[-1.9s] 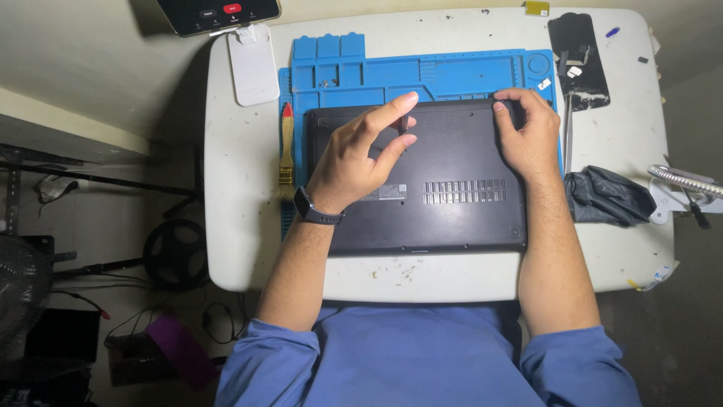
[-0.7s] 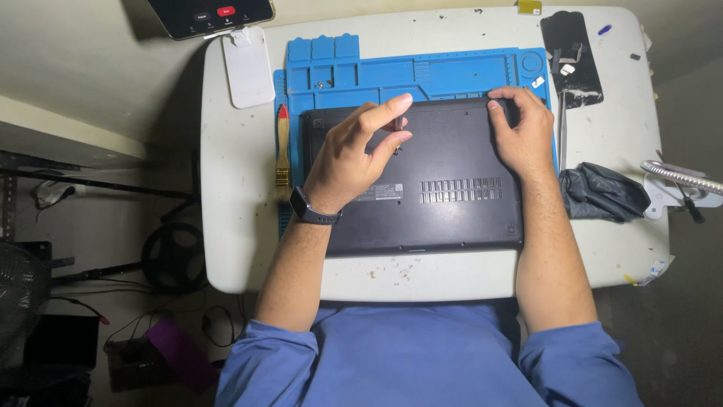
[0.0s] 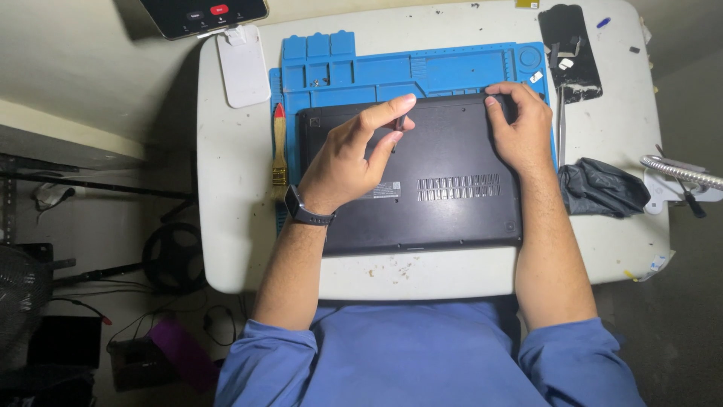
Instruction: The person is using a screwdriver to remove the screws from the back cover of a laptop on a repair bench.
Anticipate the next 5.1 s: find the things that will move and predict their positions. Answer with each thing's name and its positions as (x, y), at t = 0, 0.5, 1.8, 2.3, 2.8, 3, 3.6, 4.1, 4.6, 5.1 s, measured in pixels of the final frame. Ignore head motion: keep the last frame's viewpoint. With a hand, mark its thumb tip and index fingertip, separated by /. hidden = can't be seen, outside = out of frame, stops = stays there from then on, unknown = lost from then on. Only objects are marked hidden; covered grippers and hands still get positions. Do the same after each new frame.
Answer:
precision screwdriver: (399, 124) (397, 122) (397, 120) (395, 120) (387, 114) (360, 108) (340, 99) (349, 101) (366, 109) (370, 110)
left hand: (400, 136)/(408, 100) (402, 134)/(406, 98) (403, 132)/(406, 92) (404, 132)/(404, 93) (399, 126)/(386, 80) (370, 107)/(326, 64) (323, 86)/(261, 70) (338, 89)/(275, 66) (372, 108)/(313, 71) (377, 109)/(319, 69)
right hand: (492, 97)/(489, 91) (493, 97)/(489, 91) (493, 96)/(489, 91) (493, 97)/(490, 91) (493, 95)/(489, 89) (494, 98)/(489, 91) (403, 142)/(424, 118) (431, 128)/(439, 123) (410, 139)/(415, 139) (408, 139)/(413, 141)

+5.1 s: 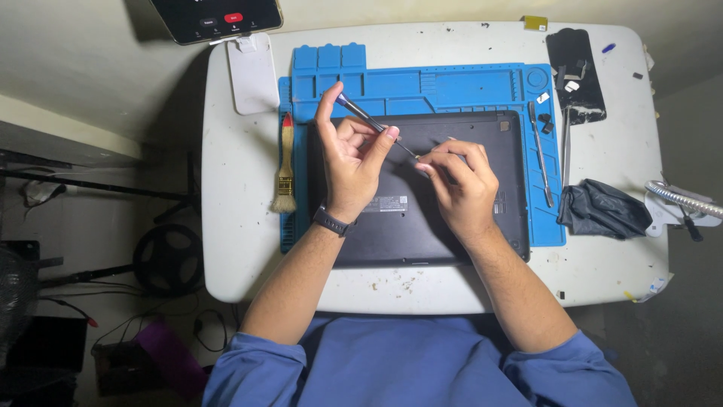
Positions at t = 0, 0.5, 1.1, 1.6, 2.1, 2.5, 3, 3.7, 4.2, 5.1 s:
precision screwdriver: (382, 130) (376, 125) (549, 143) (577, 165) (587, 167) (587, 167) (582, 165) (592, 178) (579, 166) (596, 174)
left hand: (389, 129)/(333, 88) (375, 119)/(314, 82) (542, 149)/(564, 97) (572, 173)/(612, 139) (584, 174)/(627, 151) (583, 176)/(628, 150) (583, 175)/(624, 150) (595, 187)/(640, 165) (576, 177)/(611, 147) (602, 178)/(655, 152)
right hand: (419, 160)/(424, 162) (505, 122)/(510, 112) (537, 154)/(540, 145) (538, 161)/(537, 157) (533, 159)/(532, 158) (533, 159)/(533, 158) (533, 159)/(532, 160) (534, 155)/(535, 154) (529, 160)/(533, 160) (544, 159)/(542, 159)

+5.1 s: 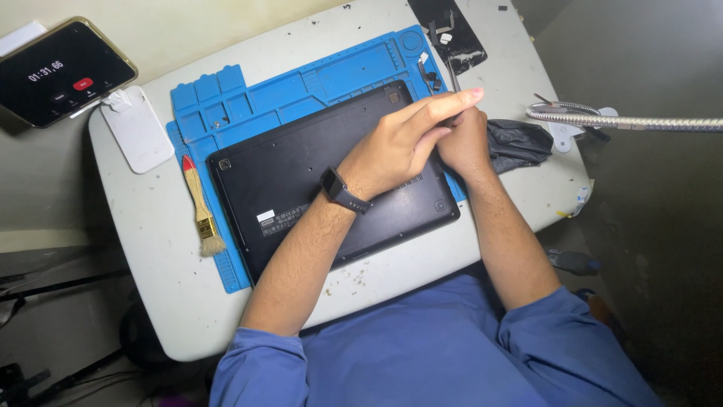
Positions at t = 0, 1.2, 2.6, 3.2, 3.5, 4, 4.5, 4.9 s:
precision screwdriver: (451, 122) (445, 116) (436, 116) (446, 112) (444, 122) (440, 121) (444, 115) (444, 116)
left hand: (461, 124)/(485, 85) (451, 125)/(473, 80) (451, 128)/(461, 83) (445, 127)/(465, 86) (452, 135)/(466, 94) (449, 130)/(461, 91) (441, 128)/(462, 90) (442, 130)/(461, 92)
right hand: (439, 115)/(439, 116) (433, 121)/(435, 120) (435, 112)/(439, 101) outside/(466, 363) unknown

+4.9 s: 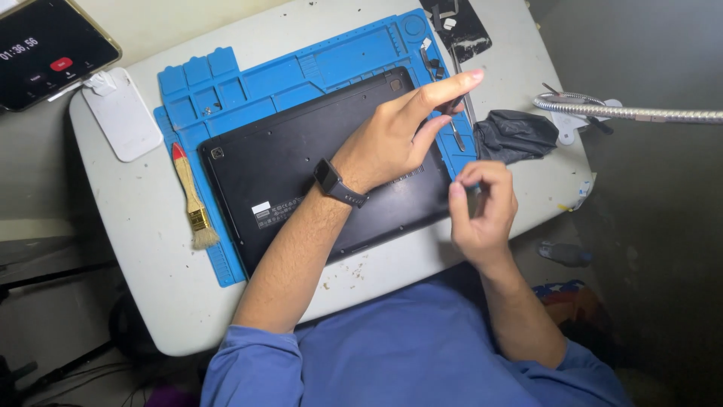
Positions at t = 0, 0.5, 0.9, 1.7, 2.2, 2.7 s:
crumpled black cloth: (515, 136) (515, 136) (515, 136) (491, 23) (499, 24) (499, 24)
right hand: (455, 185)/(464, 184) (434, 171)/(439, 153) (500, 169)/(528, 140) (480, 72)/(491, 40) (449, 135)/(439, 132) (453, 143)/(444, 128)

